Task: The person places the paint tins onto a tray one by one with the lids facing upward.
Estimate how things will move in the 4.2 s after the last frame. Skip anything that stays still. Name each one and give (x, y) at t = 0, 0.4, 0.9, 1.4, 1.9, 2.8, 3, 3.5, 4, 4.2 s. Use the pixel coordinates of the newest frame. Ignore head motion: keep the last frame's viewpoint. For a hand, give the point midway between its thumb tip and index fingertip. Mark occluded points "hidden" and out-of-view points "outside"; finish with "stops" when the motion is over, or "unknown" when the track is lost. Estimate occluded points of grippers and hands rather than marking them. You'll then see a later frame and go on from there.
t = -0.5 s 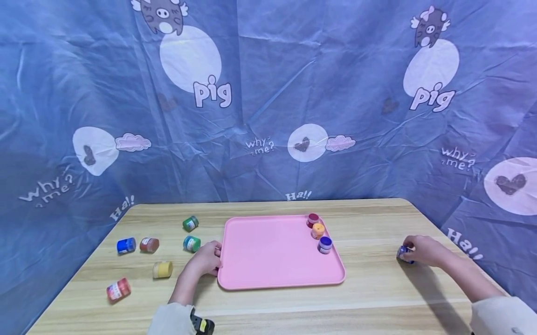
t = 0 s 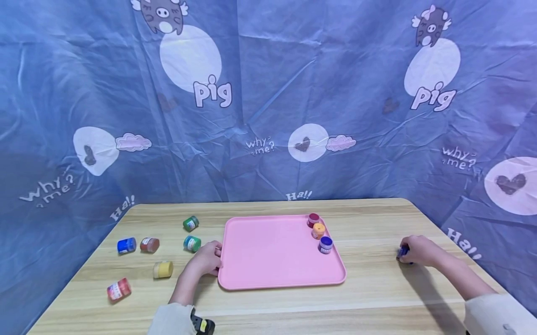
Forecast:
dark blue paint tin: (399, 252) (393, 249) (387, 246) (373, 244) (361, 245) (344, 246) (342, 246) (337, 255) (334, 263) (333, 264)

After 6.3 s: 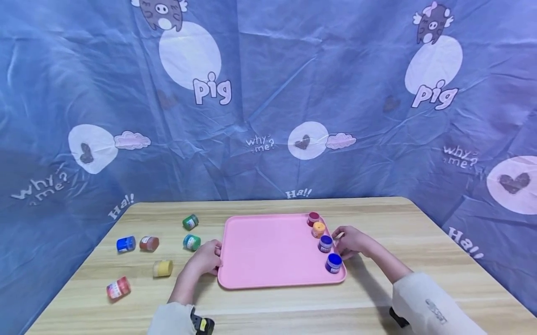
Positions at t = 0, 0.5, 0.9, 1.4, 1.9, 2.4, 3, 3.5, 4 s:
light green paint tin: (191, 242) (191, 242) (191, 242) (191, 242) (195, 244) (199, 241) (221, 224) (246, 218) (268, 222)
left hand: (225, 259) (207, 236) (195, 235) (192, 240) (198, 240) (202, 244) (224, 229) (252, 223) (274, 227)

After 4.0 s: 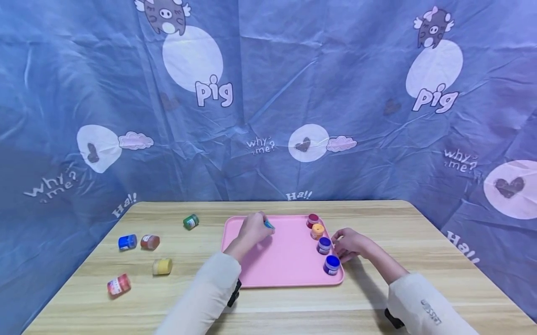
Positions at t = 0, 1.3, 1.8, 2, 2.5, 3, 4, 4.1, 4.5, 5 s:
light green paint tin: (268, 225) (295, 230) stops
dark green paint tin: (190, 221) (190, 221) (190, 221) (190, 221) (190, 221) (190, 221) (193, 220) (194, 220) (195, 221) (204, 215)
left hand: (275, 230) (302, 232) (301, 233) (300, 234) (293, 228) (249, 204) (194, 221) (194, 223) (195, 227) (207, 221)

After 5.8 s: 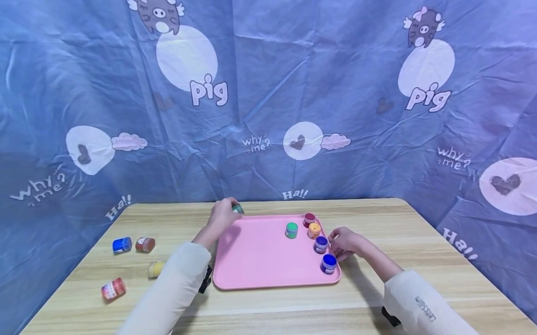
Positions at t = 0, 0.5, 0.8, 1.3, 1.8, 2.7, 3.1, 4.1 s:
dark green paint tin: (237, 209) (260, 214) (270, 217) (283, 222) (294, 231) (297, 245) stops
left hand: (244, 212) (267, 217) (277, 221) (291, 228) (302, 237) (304, 249) (304, 249) (257, 230)

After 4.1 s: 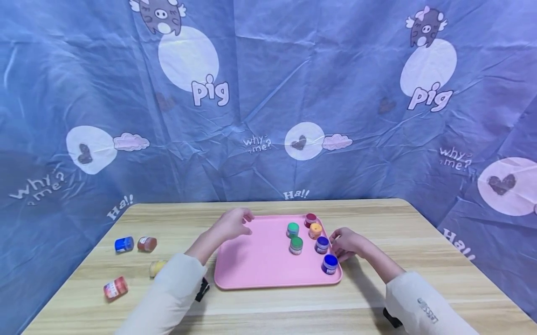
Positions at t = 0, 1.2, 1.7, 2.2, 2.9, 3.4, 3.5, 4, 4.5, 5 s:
ochre yellow paint tin: (156, 269) (156, 269) (161, 264) (164, 260) (164, 261) (166, 258) (167, 258) (169, 259) (169, 258) (176, 251)
left hand: (257, 229) (165, 267) (164, 269) (168, 264) (169, 261) (165, 260) (166, 261) (173, 264) (173, 265) (181, 259)

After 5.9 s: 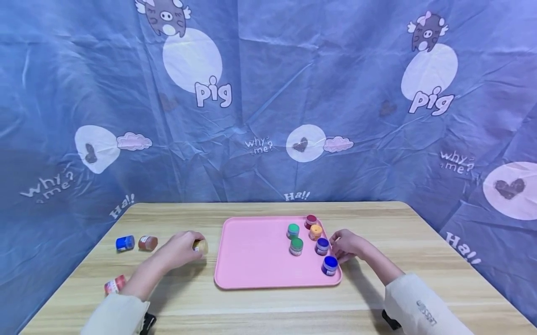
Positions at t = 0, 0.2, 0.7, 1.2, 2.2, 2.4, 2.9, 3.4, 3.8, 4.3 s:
ochre yellow paint tin: (201, 247) (207, 245) (230, 245) (246, 244) (278, 248) (283, 250) (294, 256) (299, 264) (301, 268) (300, 269)
left hand: (206, 252) (213, 250) (235, 249) (252, 250) (288, 253) (292, 254) (300, 260) (307, 270) stops

